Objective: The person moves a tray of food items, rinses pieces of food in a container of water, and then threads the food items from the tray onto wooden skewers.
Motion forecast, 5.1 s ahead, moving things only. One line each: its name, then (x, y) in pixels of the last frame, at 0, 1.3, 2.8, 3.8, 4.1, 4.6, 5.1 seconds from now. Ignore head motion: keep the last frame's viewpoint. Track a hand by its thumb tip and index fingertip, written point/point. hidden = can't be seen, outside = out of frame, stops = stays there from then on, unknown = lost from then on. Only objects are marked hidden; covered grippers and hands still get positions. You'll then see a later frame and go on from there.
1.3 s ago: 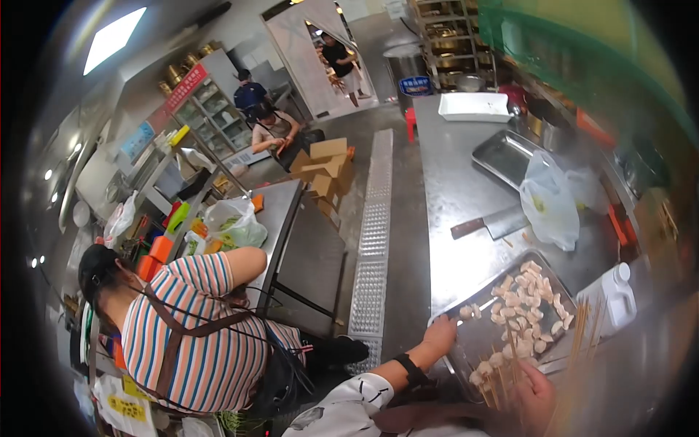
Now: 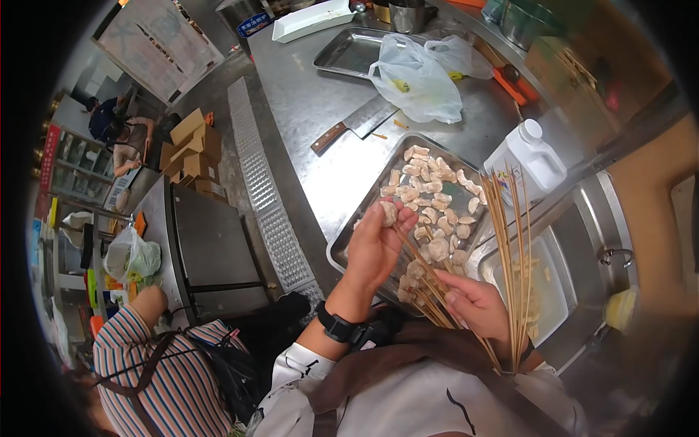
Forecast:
bunch of wooden skewers: (481, 290) (495, 282) (471, 282) stops
pale round meatball: (388, 213) (422, 250) hidden hidden hidden hidden hidden
pale round meatball: (361, 224) (361, 224) (361, 224) (375, 211) (384, 214) (387, 209) (395, 209)
left hand: (376, 204)/(393, 200) (414, 246)/(409, 237) (421, 233)/(424, 229) (362, 207)/(379, 205) (371, 207)/(389, 207) (372, 201)/(391, 200) (385, 205)/(397, 201)
right hand: (449, 299)/(436, 272) (457, 288)/(450, 258) (457, 276)/(442, 256) (445, 283)/(431, 259) stops

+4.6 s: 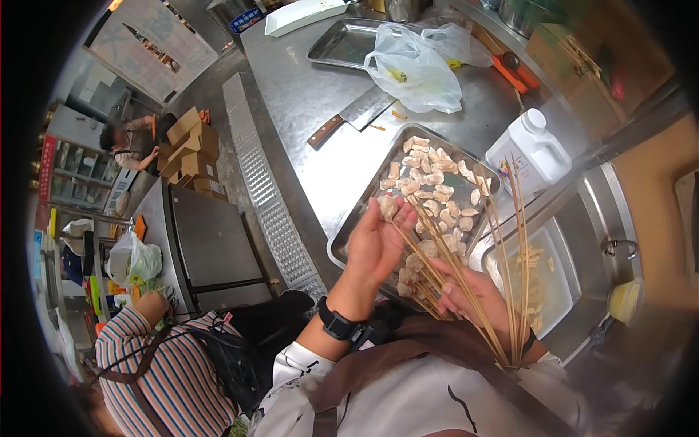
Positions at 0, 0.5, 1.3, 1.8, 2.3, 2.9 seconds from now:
bunch of wooden skewers: (477, 279) (478, 281) (481, 284) (491, 281) (482, 287) (478, 277)
pale round meatball: (387, 206) (395, 207) (412, 228) (433, 234) (458, 227) (459, 206)
left hand: (370, 198)/(390, 197) (384, 203)/(397, 198) (415, 230)/(429, 224) (420, 242)/(423, 234) (443, 309)/(450, 314) (459, 300)/(461, 270)
right hand: (447, 286)/(432, 259) (447, 288)/(433, 260) (453, 280)/(453, 271) (461, 272)/(457, 260) (475, 245)/(485, 232) (464, 250)/(474, 215)

